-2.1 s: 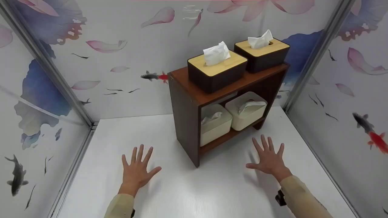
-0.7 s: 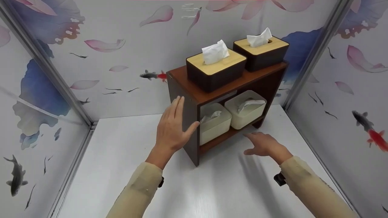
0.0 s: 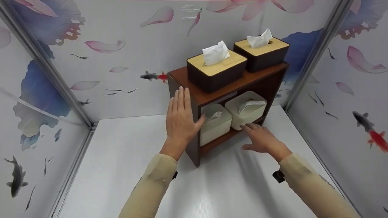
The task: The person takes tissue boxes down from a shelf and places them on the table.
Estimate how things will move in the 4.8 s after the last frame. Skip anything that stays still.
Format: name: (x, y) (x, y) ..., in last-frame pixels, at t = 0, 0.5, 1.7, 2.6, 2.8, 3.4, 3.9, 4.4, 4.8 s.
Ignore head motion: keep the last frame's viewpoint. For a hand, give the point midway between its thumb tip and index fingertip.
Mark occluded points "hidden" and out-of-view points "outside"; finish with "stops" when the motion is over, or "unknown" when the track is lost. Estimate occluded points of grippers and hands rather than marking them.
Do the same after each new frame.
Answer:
brown wooden shelf: (222, 105) (223, 105) (216, 105) (206, 104) (202, 104) (192, 105) (186, 104) stops
left hand: (199, 103) (199, 104) (169, 104) (152, 103) (148, 103) (135, 101) (129, 101) (130, 101) (134, 100)
right hand: (244, 137) (247, 129) (277, 99) (265, 89) (262, 90) (252, 94) (245, 94) stops

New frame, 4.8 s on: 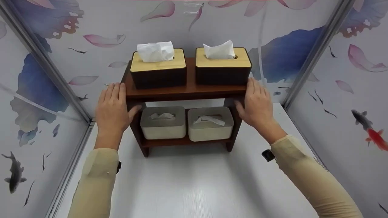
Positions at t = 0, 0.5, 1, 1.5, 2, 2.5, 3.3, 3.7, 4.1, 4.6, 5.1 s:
black tissue box with wooden lid: (222, 65) (222, 65) (222, 65) (221, 67) (220, 68) (223, 71) (224, 104) (221, 125) (223, 141) (232, 149) (242, 158)
right hand: (245, 91) (242, 61) (224, 55) (220, 63) (219, 71) (223, 73) (226, 103) (226, 124) (226, 140) (233, 147) (243, 156)

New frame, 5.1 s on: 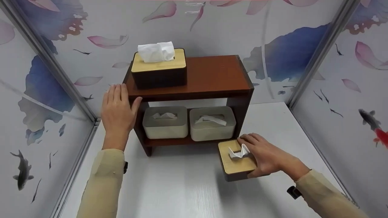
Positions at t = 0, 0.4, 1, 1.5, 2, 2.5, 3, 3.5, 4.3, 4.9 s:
black tissue box with wooden lid: (243, 159) (251, 164) (265, 161) (269, 164) (270, 163) (269, 164) (261, 166) stops
right hand: (245, 156) (252, 161) (265, 161) (268, 164) (270, 164) (270, 165) (267, 157) (264, 139) (258, 104) (254, 86)

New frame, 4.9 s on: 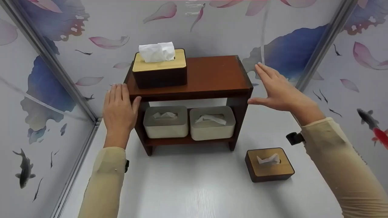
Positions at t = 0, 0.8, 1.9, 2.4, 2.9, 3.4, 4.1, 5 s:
black tissue box with wooden lid: (160, 68) (160, 68) (172, 71) (176, 72) (175, 74) (175, 76) (185, 80) (191, 115)
right hand: (253, 85) (194, 73) (192, 73) (187, 64) (182, 71) (183, 75) (192, 80) (202, 112)

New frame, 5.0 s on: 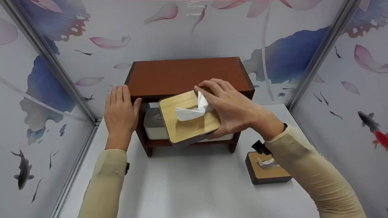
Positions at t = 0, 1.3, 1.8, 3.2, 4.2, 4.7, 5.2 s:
black tissue box with wooden lid: (193, 116) (214, 160) (221, 167) (225, 171) stops
right hand: (203, 113) (221, 157) (225, 163) (230, 169) (223, 161) (205, 136) (204, 122)

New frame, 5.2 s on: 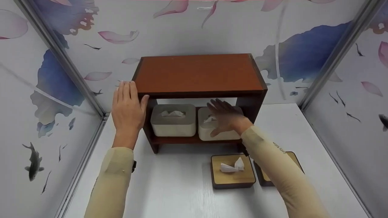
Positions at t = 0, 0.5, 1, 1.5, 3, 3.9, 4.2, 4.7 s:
cream tissue box: (221, 124) (220, 123) (220, 124) (220, 129) (196, 158) (183, 169) stops
right hand: (211, 120) (214, 121) (213, 122) (212, 126) (189, 157) (177, 168) (178, 169) (179, 171)

